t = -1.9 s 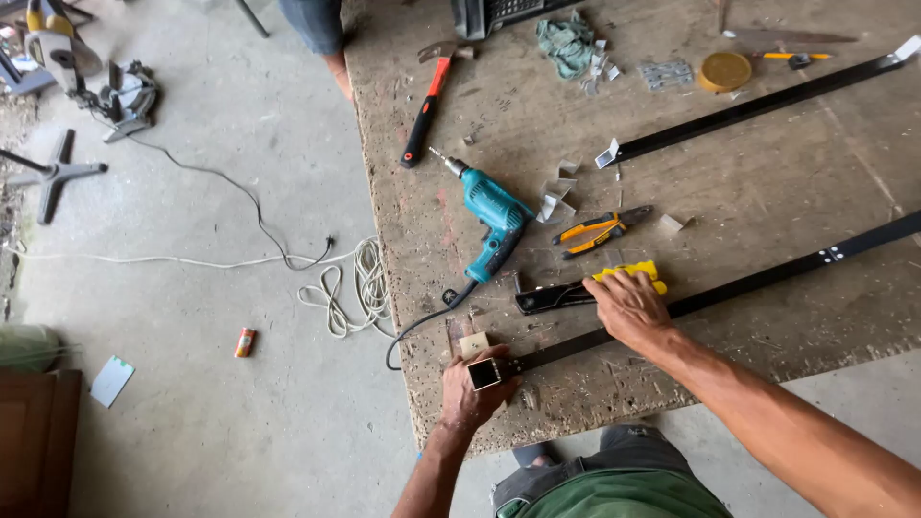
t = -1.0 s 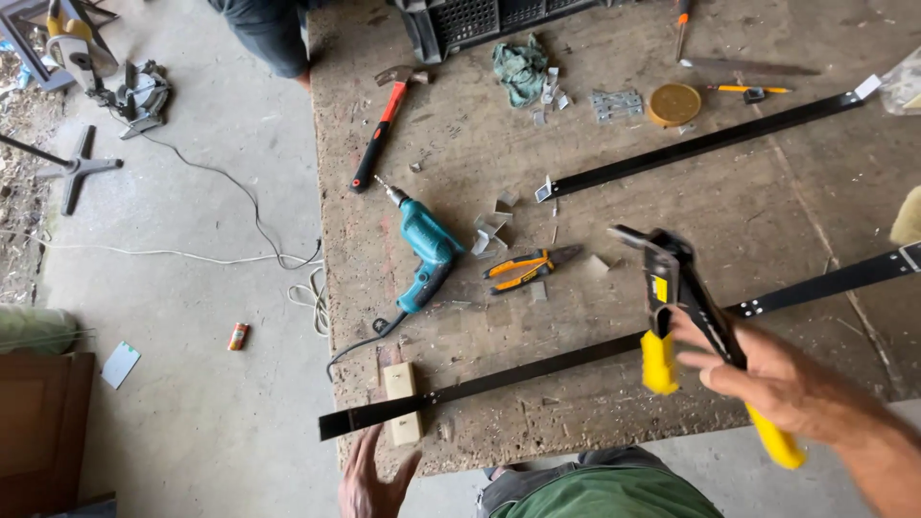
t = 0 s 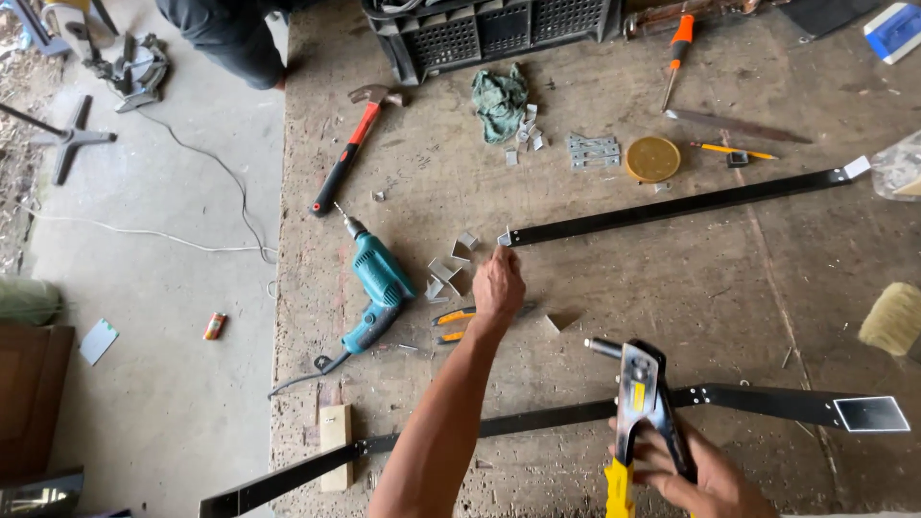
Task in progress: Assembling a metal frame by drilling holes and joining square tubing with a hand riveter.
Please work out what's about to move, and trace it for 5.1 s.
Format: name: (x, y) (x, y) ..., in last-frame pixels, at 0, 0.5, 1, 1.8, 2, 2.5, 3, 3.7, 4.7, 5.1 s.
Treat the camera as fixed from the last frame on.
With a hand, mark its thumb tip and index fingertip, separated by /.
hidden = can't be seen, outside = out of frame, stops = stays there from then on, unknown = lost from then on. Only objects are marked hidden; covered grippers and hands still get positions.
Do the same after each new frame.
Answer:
hand riveter with yellow handles: (648, 424) (608, 444) (572, 483) (576, 485) (573, 488) (575, 495) (574, 498) outside outside outside
U-shaped black metal frame: (540, 419) (540, 419) (540, 419) (540, 419) (540, 419) (540, 419) (540, 419) (540, 419) (540, 419) (518, 425)
small silver rivet: (504, 325) (501, 375) (457, 430) (458, 435) (452, 440) (452, 450) (447, 455) hidden (423, 506) (396, 475)
left hand: (511, 258)/(513, 265) (492, 380)/(510, 371) (453, 428)/(472, 418) (444, 439)/(463, 428) (442, 441)/(460, 435) (438, 450)/(454, 444) (435, 456)/(452, 446) (323, 484)/(413, 429) outside/(308, 490) (359, 469)/(346, 433)
right hand: (655, 479)/(639, 407) (629, 486)/(588, 429) outside/(546, 476) outside/(558, 475) outside/(553, 476) outside/(556, 483) outside/(550, 481) outside outside outside

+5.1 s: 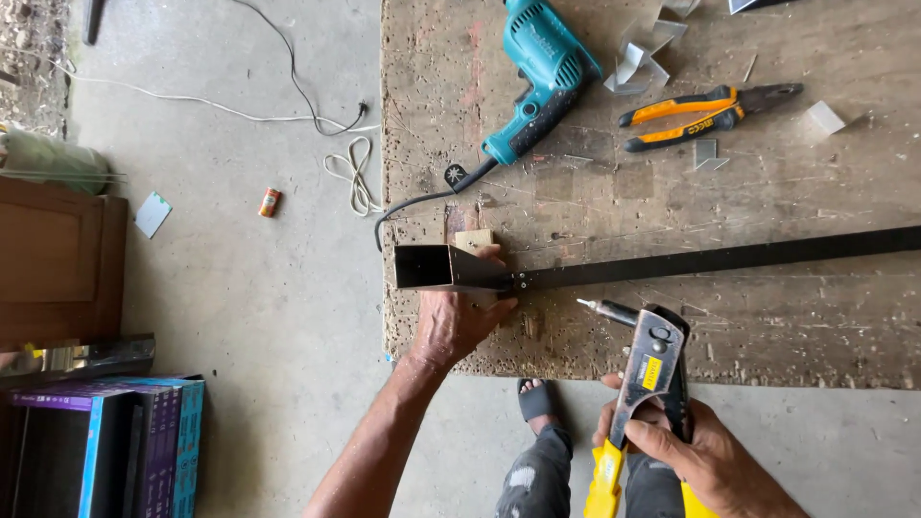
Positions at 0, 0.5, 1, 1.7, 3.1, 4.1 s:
hand riveter with yellow handles: (648, 410) (621, 326) (621, 283) (619, 285) (621, 309) (584, 349)
U-shaped black metal frame: (748, 256) (710, 257) (700, 251) (701, 247) (710, 250) (699, 246)
small silver rivet: (586, 302) (567, 231) (573, 192) (572, 195) (570, 215) hidden
left hand: (511, 304)/(498, 255) (506, 317)/(485, 255) (505, 261)/(491, 277) (504, 244)/(501, 263) (516, 290)/(499, 275) (514, 277)/(496, 263)
right hand: (634, 424)/(603, 384) (610, 338)/(579, 308) (609, 288)/(581, 262) (603, 289)/(578, 262) (618, 313)/(584, 287) (569, 361)/(561, 388)

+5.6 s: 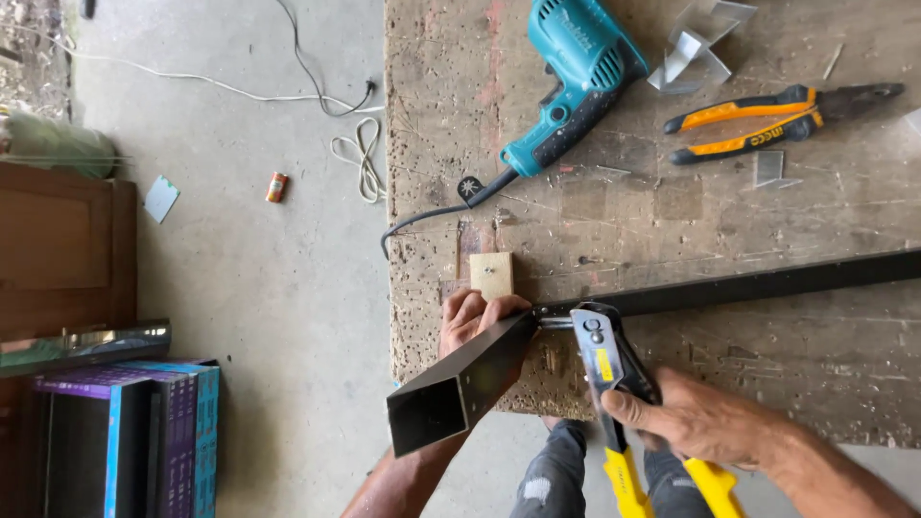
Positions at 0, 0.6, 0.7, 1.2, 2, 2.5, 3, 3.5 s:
right hand: (605, 400)/(649, 440) (567, 401)/(575, 429) (577, 411)/(590, 455) (607, 402)/(632, 446) (592, 384)/(574, 417) (608, 399)/(622, 442) (593, 393)/(577, 412) (578, 403)/(591, 435)

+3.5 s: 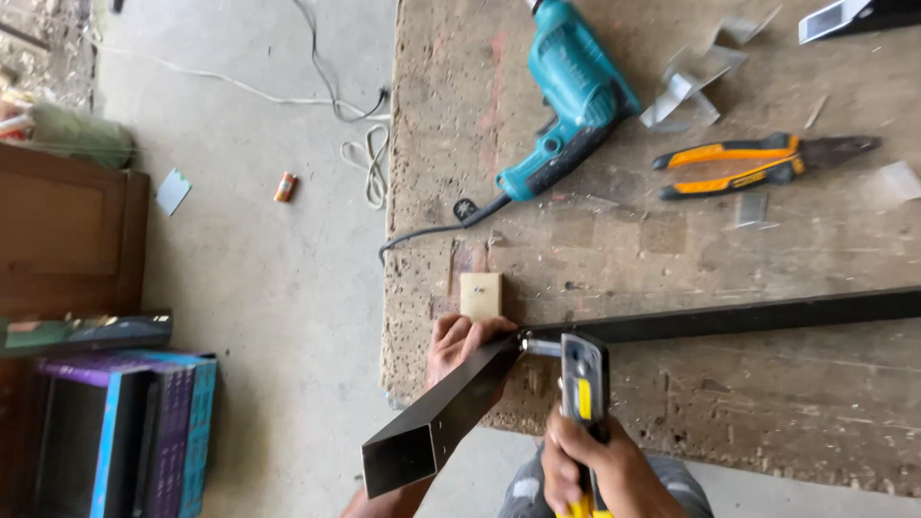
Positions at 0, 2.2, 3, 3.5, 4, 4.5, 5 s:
hand riveter with yellow handles: (584, 432) (903, 389) stops
U-shaped black metal frame: (763, 314) outside (858, 248) outside outside outside outside
left hand: (519, 347)/(513, 330) (791, 401)/(750, 310) (574, 304)/(564, 279) (595, 303)/(571, 266) (538, 245)/(540, 239) (358, 237)/(381, 242) (327, 258)/(368, 264)
right hand: (553, 420)/(563, 451) outside outside outside outside unknown

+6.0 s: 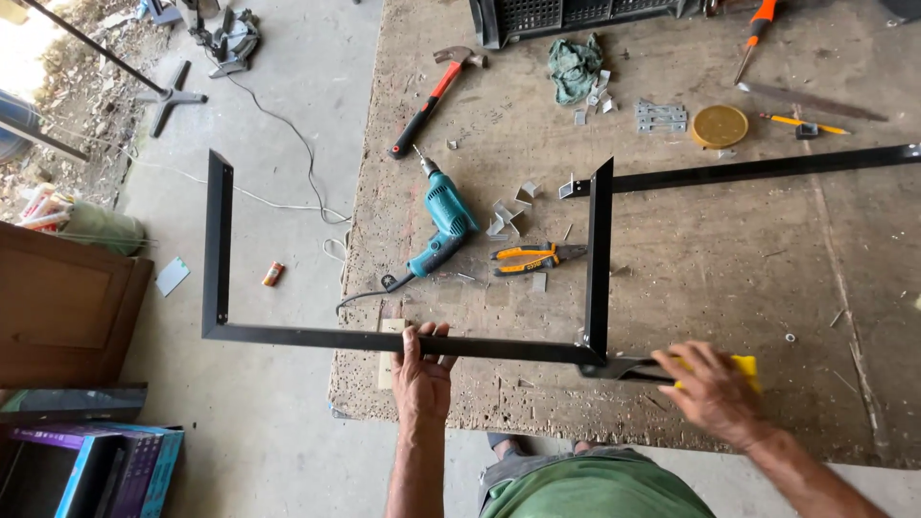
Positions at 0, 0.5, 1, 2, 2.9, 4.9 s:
hand riveter with yellow handles: (665, 371) (813, 272) (798, 272) (822, 273) stops
U-shaped black metal frame: (403, 342) (453, 375) (386, 325) (526, 282) (592, 329) (571, 280)
left hand: (407, 334)/(411, 330) (441, 363)/(445, 362) (384, 319)/(402, 308) (495, 279)/(535, 273) (520, 317)/(517, 325) (504, 292)/(515, 276)
right hand: (662, 387)/(658, 352) (803, 283)/(822, 260) (774, 280)/(811, 243) (707, 382)/(705, 339) (769, 339)/(789, 319) (791, 253)/(773, 235)

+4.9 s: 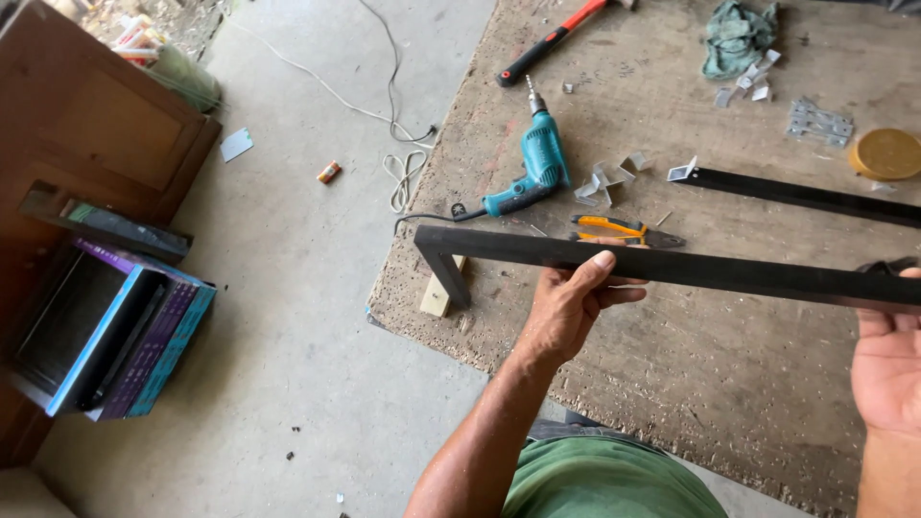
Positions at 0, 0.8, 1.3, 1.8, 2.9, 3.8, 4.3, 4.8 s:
U-shaped black metal frame: (676, 268) (683, 298) (659, 191) (648, 180) (704, 117) (699, 118) (650, 172) (640, 192)
straight black tube with end brackets: (835, 203) (835, 203) (835, 203) (841, 231) (665, 314) (662, 311) (602, 340) (620, 358)
left hand: (609, 256)/(624, 244) (459, 291)/(442, 271) unknown
right hand: outside outside (798, 229)/(810, 200) (736, 225)/(727, 212) (560, 334)/(545, 297) (576, 318)/(573, 260) (840, 345)/(856, 339) (830, 337)/(871, 358)

